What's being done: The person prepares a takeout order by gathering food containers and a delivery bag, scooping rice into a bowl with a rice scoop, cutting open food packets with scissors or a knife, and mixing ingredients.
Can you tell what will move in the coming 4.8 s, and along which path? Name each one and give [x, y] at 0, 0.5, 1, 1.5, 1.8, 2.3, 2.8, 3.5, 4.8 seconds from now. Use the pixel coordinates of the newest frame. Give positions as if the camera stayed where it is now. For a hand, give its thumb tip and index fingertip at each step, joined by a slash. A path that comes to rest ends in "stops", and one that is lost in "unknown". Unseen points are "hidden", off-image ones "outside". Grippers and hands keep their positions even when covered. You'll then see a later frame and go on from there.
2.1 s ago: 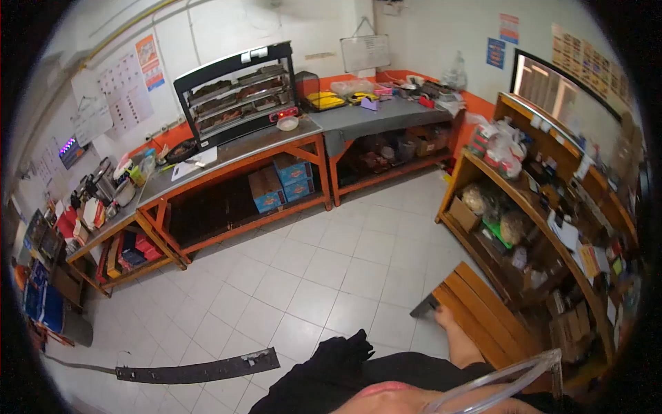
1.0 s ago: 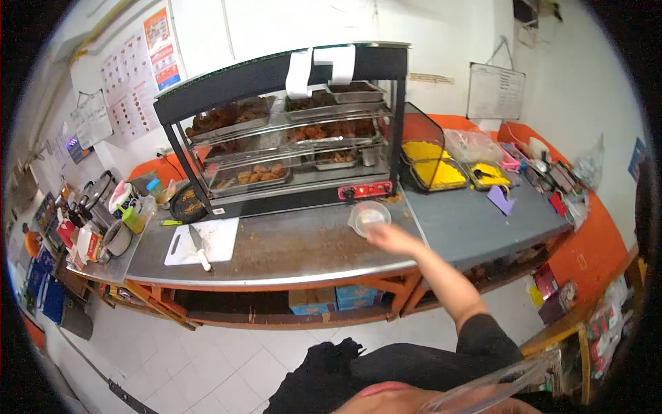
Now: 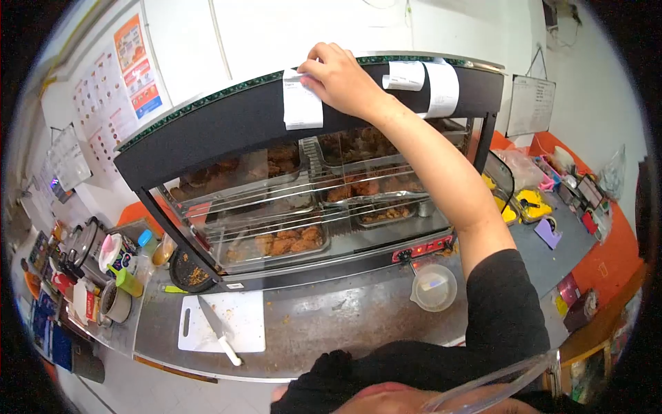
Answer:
long paper order receipt: [302, 100] [309, 100] [310, 120] [312, 123] [312, 125] [313, 125] [312, 124] hidden hidden
left hand: [305, 354]/[308, 350] [314, 138]/[282, 111] [309, 165]/[303, 161] [312, 171]/[306, 167] [312, 174]/[307, 168] [313, 174]/[306, 169] [305, 178]/[300, 174] outside unknown
right hand: [307, 80]/[304, 68] [310, 84]/[305, 73] [308, 85]/[303, 73] [305, 86]/[306, 74] [307, 84]/[303, 71] [308, 84]/[302, 71] [308, 84]/[308, 73] outside [69, 354]/[68, 352]

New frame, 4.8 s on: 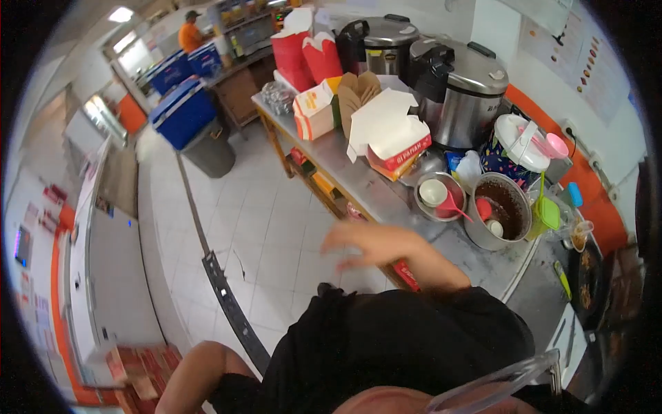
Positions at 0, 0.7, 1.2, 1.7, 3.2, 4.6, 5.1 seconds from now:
orange and white takeout box: [393, 169] [339, 141] [304, 148] [417, 202] [544, 308] stops
red and white takeout box: [389, 132] [357, 144] [387, 121] [364, 129] [396, 198] [379, 58] [372, 72]
left hand: outside [340, 187]/[322, 142] [300, 193]/[269, 160] [322, 216]/[323, 174] [353, 188]/[353, 177] [273, 43]/[271, 35] [279, 49]/[274, 42]
right hand: [342, 269]/[330, 252] [326, 174]/[331, 174] [371, 150]/[380, 142] [444, 218]/[445, 213] [412, 217]/[427, 200] [397, 56]/[407, 43] [310, 19]/[314, 18]

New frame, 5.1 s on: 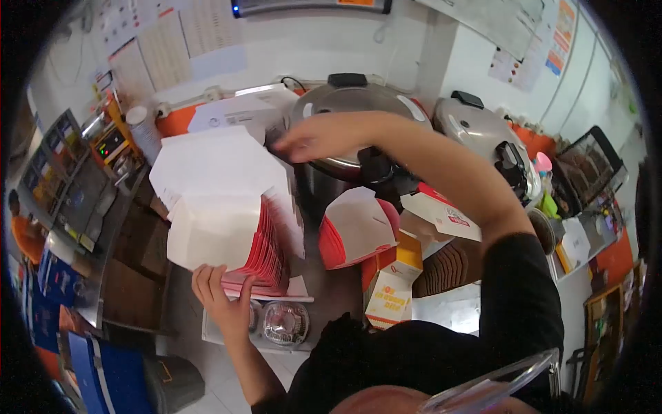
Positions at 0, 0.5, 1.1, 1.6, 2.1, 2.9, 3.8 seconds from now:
plain white takeout box: [233, 114] [233, 114] [226, 116] [224, 87] [431, 231] [502, 296] [494, 317]
tall stack of red takeout boxes: [233, 223] [234, 219] [226, 229] [229, 216] [220, 230] stops
right hand: [297, 160]/[283, 147] [240, 161]/[236, 154] [228, 147]/[226, 142] [239, 25]/[237, 23] unknown

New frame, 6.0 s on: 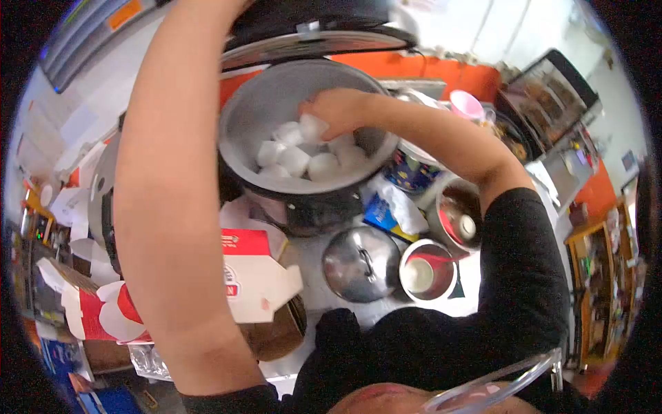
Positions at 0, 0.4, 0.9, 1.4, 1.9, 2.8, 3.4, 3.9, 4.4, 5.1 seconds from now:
orange and white takeout box: [555, 174] [555, 174] [555, 174] [555, 174] [586, 233] [534, 224] stops
plain white takeout box: hidden [494, 268] [494, 268] [492, 270] [501, 246] [526, 196] stops
large steel rice warmer lid: [310, 26] [330, 96] [335, 109] stops
paper-wrapped rice ball: [313, 127] [467, 295] [486, 273] [504, 283] [496, 259] [526, 202] hidden hidden hidden hidden
sauce-stained metal mixing pot: [458, 215] [458, 215] [458, 215] [458, 215] [458, 215] [509, 206] [504, 236] [470, 229] stops
red plastic rice paddle: [448, 223] [448, 223] [448, 223] [448, 223] [448, 223] [448, 223] [464, 246] [438, 248] [419, 201] [417, 212]
small white seasoning shaker: [465, 226] [465, 226] [465, 226] [465, 226] [465, 226] [465, 226] [485, 240] [501, 207] stops
pink rice scoop: [465, 105] [465, 105] [465, 105] [465, 105] [465, 105] [465, 105] [465, 105] [465, 105] [464, 107] [517, 155]
white lid of floral rice cooker: [419, 100] [419, 100] [419, 100] [419, 100] [419, 100] [419, 100] [419, 100] [419, 100] [419, 100] [420, 124]
left hand: outside [358, 171]/[311, 94] [474, 303]/[466, 294] [454, 287]/[446, 292] [477, 262]/[471, 267] [522, 222]/[521, 216] [509, 255]/[505, 253] [479, 259]/[475, 259] [469, 205]/[468, 200] [455, 114]/[440, 104]
right hand: [336, 141]/[314, 112] [464, 300]/[458, 271] [475, 282]/[481, 259] [498, 280]/[502, 267] [550, 255]/[549, 252] [554, 212]/[557, 204] [491, 253]/[484, 238] [502, 215]/[503, 198] [462, 127]/[456, 116] [513, 157]/[507, 142]

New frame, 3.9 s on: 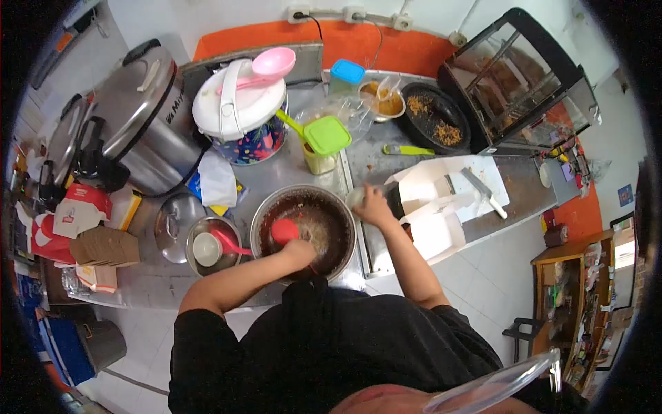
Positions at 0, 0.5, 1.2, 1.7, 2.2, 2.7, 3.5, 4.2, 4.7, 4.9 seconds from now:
red plastic rice paddle: [286, 232] [239, 175] [252, 186] stops
pink rice scoop: [269, 66] [269, 65] [287, 114] [258, 20] [239, 89] [238, 110] [240, 120] [218, 104] [232, 123] [237, 123]
white lid of floral rice cooker: [239, 100] [239, 100] [237, 93] [230, 32] stops
left hand: [304, 257]/[302, 255] [240, 183]/[243, 177] [226, 78]/[213, 72] [174, 93]/[154, 89] [261, 150]/[210, 149] [260, 144]/[208, 151] unknown
right hand: [355, 208]/[369, 186] [273, 90]/[278, 77] [311, 120]/[306, 99] [265, 27]/[274, 9] [257, 85]/[258, 81] [255, 99]/[259, 95] [258, 107]/[259, 102] [237, 95]/[227, 86] [247, 113]/[244, 108] [255, 115]/[248, 111]

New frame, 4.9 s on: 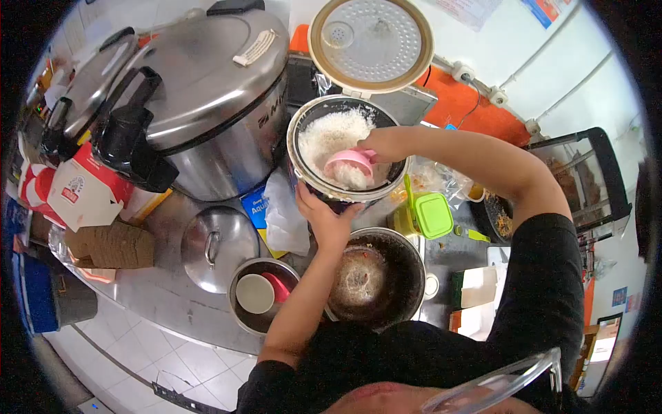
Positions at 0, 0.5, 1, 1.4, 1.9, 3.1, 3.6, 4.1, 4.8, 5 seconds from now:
pink rice scoop: [351, 166] [351, 164] [365, 132] [366, 138] [352, 167] [399, 283] [427, 261] [469, 41] [425, 125] [445, 149]
white lid of floral rice cooker: [370, 43] [370, 43] [370, 43] [370, 43] [370, 43] [370, 43] [370, 43] [376, 41] [357, 150] [357, 150]
left hand: [359, 207]/[301, 182] [360, 206]/[299, 182] [355, 218]/[296, 190] [352, 217]/[308, 196] [354, 216]/[323, 193] [282, 312]/[272, 296] [347, 358]/[358, 355] [326, 354]/[330, 345] [317, 369]/[322, 360] [339, 382]/[344, 372]
right hand: [370, 163]/[359, 152] [373, 164]/[361, 158] [385, 146]/[385, 147] [380, 141]/[374, 134] [371, 164]/[362, 156] [413, 279]/[401, 258] [436, 264]/[433, 244] [449, 53]/[439, 47] [410, 141]/[424, 134] [473, 212]/[474, 196]

